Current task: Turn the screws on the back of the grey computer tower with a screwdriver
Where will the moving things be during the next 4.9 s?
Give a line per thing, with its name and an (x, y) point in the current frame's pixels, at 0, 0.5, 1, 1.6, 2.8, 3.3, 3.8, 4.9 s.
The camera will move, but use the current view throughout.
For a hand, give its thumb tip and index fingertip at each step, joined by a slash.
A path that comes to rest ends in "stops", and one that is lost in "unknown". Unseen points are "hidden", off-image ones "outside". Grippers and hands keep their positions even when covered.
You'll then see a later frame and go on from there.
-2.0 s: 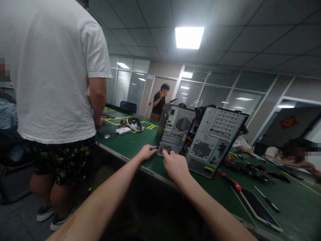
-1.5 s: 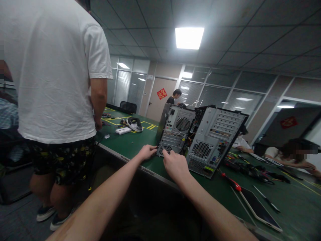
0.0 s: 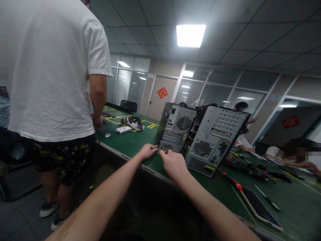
left hand: (157, 149)/(158, 147) (158, 150)/(158, 148) (158, 149)/(158, 150) (158, 149)/(158, 151) (158, 149)/(158, 152) (157, 149)/(157, 152) (158, 149)/(158, 152) (157, 148)/(156, 153)

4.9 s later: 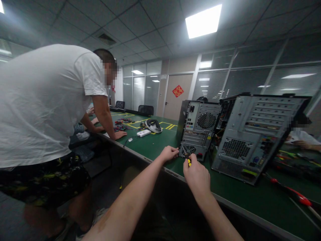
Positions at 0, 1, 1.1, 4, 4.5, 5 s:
black and yellow screwdriver: (188, 159) (193, 200) (193, 197) hidden hidden hidden
left hand: (179, 151)/(178, 156) (152, 145)/(150, 143) (154, 145)/(151, 143) (183, 169)/(182, 168) (185, 168)/(184, 168) (188, 165)/(189, 164)
right hand: (188, 160)/(189, 160) (193, 209)/(193, 201) (193, 209)/(194, 200) unknown

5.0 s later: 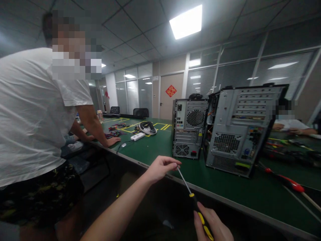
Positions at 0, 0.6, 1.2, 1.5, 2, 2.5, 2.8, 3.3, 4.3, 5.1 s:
black and yellow screwdriver: hidden (194, 201) (196, 186) (201, 174) (208, 170) (206, 168) (207, 168) (207, 167) (208, 168) (209, 167)
small silver screw: (178, 167) (179, 167) (187, 157) (194, 153) hidden hidden hidden hidden hidden hidden
left hand: (179, 165)/(181, 163) (179, 165)/(178, 162) (188, 157)/(184, 156) (196, 152)/(192, 151) (205, 152)/(201, 148) (204, 152)/(201, 148) (204, 152)/(201, 148) stops

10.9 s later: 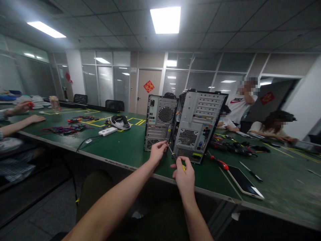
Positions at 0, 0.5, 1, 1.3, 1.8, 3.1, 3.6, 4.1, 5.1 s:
right hand: (178, 157)/(176, 159) (177, 163)/(177, 158) (177, 162)/(176, 159) (178, 162)/(176, 157) (179, 162)/(176, 156) (179, 162)/(176, 156) (179, 163)/(176, 156) (177, 165)/(174, 158) (173, 165)/(171, 158)

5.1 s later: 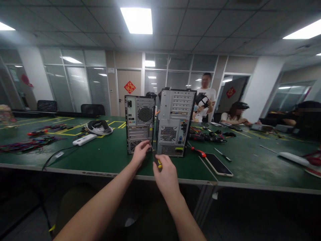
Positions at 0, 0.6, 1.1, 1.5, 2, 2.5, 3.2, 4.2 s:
black and yellow screwdriver: (156, 160) (158, 157) (158, 157) (158, 157) (158, 158) (159, 157) (159, 158) (162, 157)
right hand: (157, 162)/(154, 155) (158, 160)/(155, 154) (158, 161)/(155, 154) (158, 161)/(155, 153) (158, 160)/(156, 153) (159, 160)/(156, 153) (161, 160)/(156, 152) (164, 159)/(159, 152)

